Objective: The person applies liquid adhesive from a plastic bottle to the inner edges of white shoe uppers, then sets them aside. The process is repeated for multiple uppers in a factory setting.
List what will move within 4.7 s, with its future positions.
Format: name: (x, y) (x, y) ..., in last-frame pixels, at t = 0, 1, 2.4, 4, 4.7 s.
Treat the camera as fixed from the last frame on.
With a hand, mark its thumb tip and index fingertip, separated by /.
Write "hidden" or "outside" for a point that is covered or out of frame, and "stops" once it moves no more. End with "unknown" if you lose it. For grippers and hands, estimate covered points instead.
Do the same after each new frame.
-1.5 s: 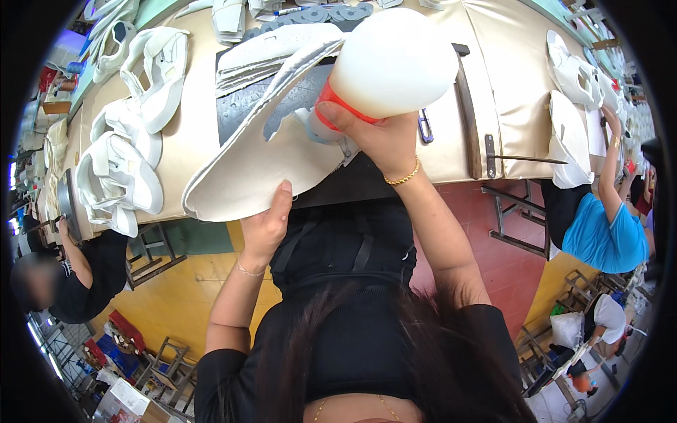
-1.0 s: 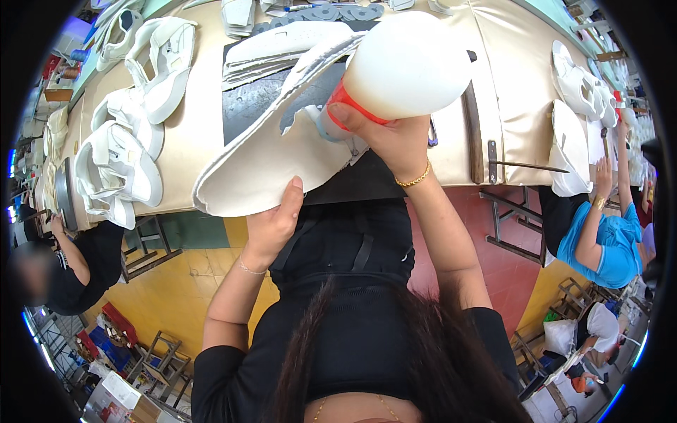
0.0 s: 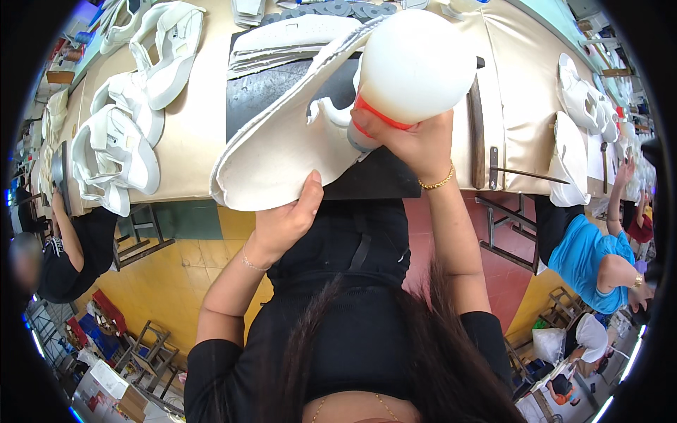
glue squeeze bottle with red band: (402, 85) (415, 97) (417, 90) (430, 108) (428, 101)
white shoe upper: (291, 135) (297, 136) hidden (313, 140) (312, 135)
left hand: (318, 171)/(322, 185) (305, 175)/(306, 161) unknown
right hand: (354, 114)/(370, 87) (368, 120)/(384, 95) (353, 112)/(371, 86) (371, 120)/(389, 100) (370, 114)/(389, 94)

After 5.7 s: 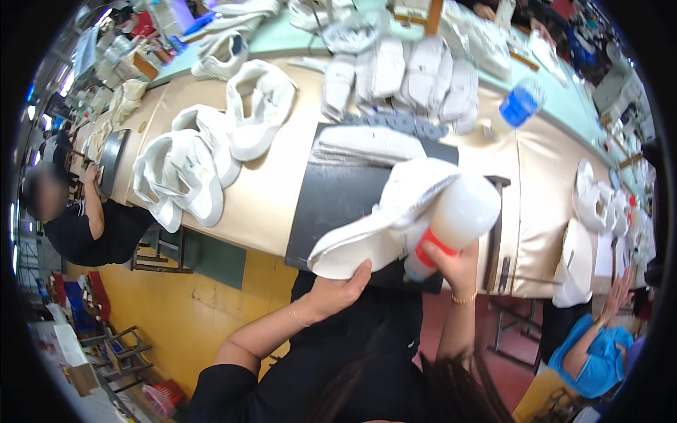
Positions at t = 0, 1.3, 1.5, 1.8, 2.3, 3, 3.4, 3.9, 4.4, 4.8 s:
glue squeeze bottle with red band: (453, 227) (527, 223) (542, 218) (561, 190) (557, 161) (536, 142) (526, 141) stops
white shoe upper: (381, 224) (406, 216) (387, 214) (387, 215) (387, 215) (380, 211) (346, 192) (244, 169) (225, 82) (266, 100)
left hand: (371, 261)/(370, 238) (378, 254)/(381, 238) (363, 254)/(364, 242) (358, 250)/(360, 240) (359, 247)/(359, 247) (346, 243)/(346, 232) (308, 233)/(302, 204) (213, 190)/(218, 181) (209, 133)/(198, 100) (222, 168)/(223, 140)
right hand: (425, 243)/(434, 224) (544, 225)/(528, 204) (556, 225)/(537, 197) (572, 195)/(554, 172) (565, 160)/(550, 139) (537, 158)/(527, 134) (542, 167)/(533, 140) (528, 170)/(505, 180) (474, 181)/(445, 202) (456, 187)/(431, 208)

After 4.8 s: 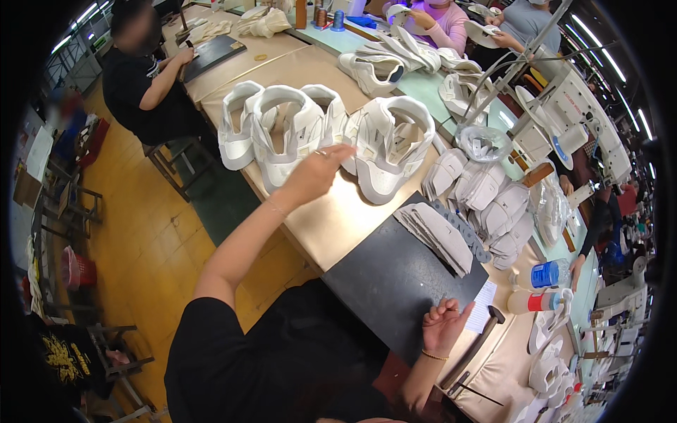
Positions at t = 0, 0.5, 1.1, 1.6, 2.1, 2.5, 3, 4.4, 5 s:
white shoe upper: (325, 111) (325, 111) (323, 112) (322, 47) (434, 89) (390, 175) (361, 142) (407, 147) (407, 147)
white shoe upper: (548, 326) (548, 326) (548, 326) (548, 326) (548, 326) (548, 326) (548, 326) (545, 316) (620, 329)
left hand: (329, 163)/(352, 145) (297, 83)/(301, 67) (299, 68)/(298, 59) (277, 30)/(270, 21) (348, 3)/outside (356, 77)/(364, 60) (364, 79)/(374, 72) (397, 297)/(413, 268) (406, 297)/(423, 275)
right hand: (473, 302)/(450, 306) (403, 286)/(398, 294) (399, 290)/(397, 298) (399, 289)/(396, 295) (424, 293)/(419, 295) (444, 313)/(439, 313) (430, 310)/(426, 310) (557, 300)/(564, 309) (613, 349)/(610, 345)

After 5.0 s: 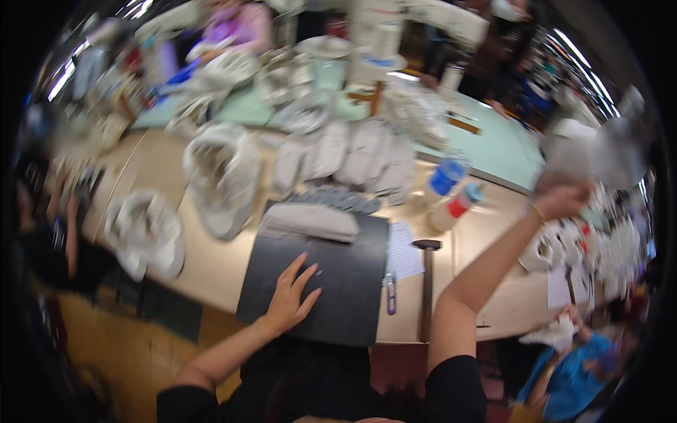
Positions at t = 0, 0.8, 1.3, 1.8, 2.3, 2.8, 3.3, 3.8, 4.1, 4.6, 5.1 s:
white shoe upper: (222, 178) (220, 177) (197, 181) (192, 185) (189, 188) (189, 188) (175, 194) (216, 179) stops
white shoe upper: (577, 159) (305, 302) (304, 307) stops
left hand: (316, 293)/(312, 267) (234, 174)/(224, 163) (187, 185)/(185, 178) (179, 194)/(176, 187) (177, 200)/(173, 190) (178, 201)/(175, 192) (161, 204)/(155, 192) (216, 186)/(213, 171) (226, 190)/(219, 169) (161, 195)/(164, 187) (192, 140)/(207, 145)
right hand: (584, 183)/(578, 180) (283, 327)/(285, 313) (261, 186)/(257, 160) (237, 185)/(242, 152) (219, 163)/(217, 157) (220, 188)/(216, 169) (241, 120)/(243, 109) (273, 112)/(281, 106) (385, 167)/(385, 164) (307, 262)/(310, 254) (291, 224)/(292, 218)

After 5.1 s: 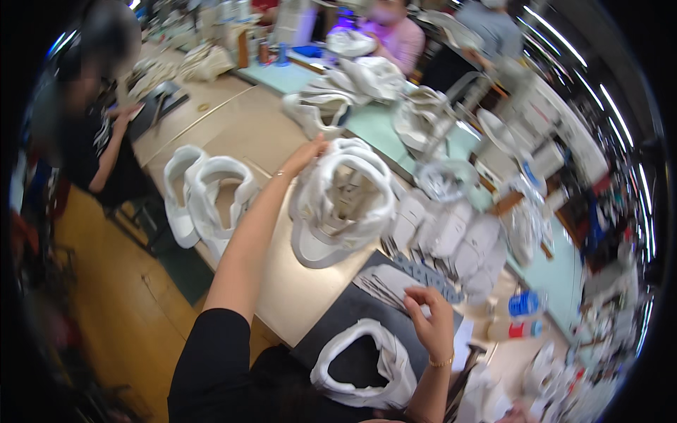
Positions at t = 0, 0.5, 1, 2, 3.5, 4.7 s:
clear plastic bottle with blue label: (523, 305) (523, 305) (523, 305) (523, 305) (523, 305) (514, 287)
left hand: (320, 133)/(328, 145) (333, 151)/(331, 162) (324, 170)/(342, 148) (328, 157)/(339, 143) (351, 405)/(374, 389) (303, 353)/(317, 360)
right hand: (408, 301)/(410, 294) (420, 310)/(421, 305) (422, 313)/(424, 308) (430, 321)/(432, 316) (506, 331)/(499, 328) (496, 291)/(525, 284)

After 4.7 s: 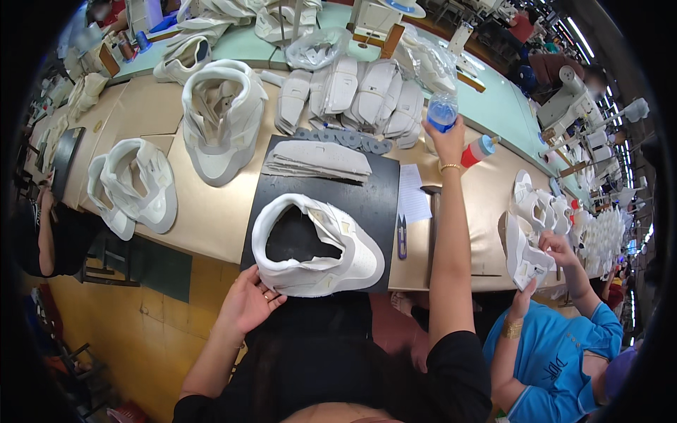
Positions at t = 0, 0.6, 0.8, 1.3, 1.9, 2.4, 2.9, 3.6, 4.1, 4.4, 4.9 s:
white shoe upper: (315, 249) (311, 243) (309, 242) (308, 242) (296, 221) (297, 229) (297, 229) (303, 224) (305, 199) (314, 197) (310, 187)
clear plastic bottle with blue label: (441, 114) (438, 120) (441, 120) (454, 119) (465, 207) (422, 233) (418, 234) (446, 222) (474, 212) (489, 206) (469, 176)
left hand: (251, 264)/(271, 266) (246, 256)/(265, 252) (246, 253)/(264, 248) (245, 232)/(278, 225) (256, 235)/(276, 191) (255, 240)/(274, 201) (253, 235)/(274, 200) (262, 236)/(281, 197) (279, 219)/(327, 188) (311, 217)/(365, 214) (306, 195)/(368, 185)
right hand: (423, 125)/(453, 109) (414, 117)/(443, 121) (413, 125)/(442, 129) (423, 121)/(457, 124) (411, 235)/(433, 172) (341, 252)/(404, 177) (350, 259)/(400, 178) (395, 243)/(419, 174) (404, 247)/(437, 168) (364, 265)/(390, 193) (370, 248)/(406, 174)

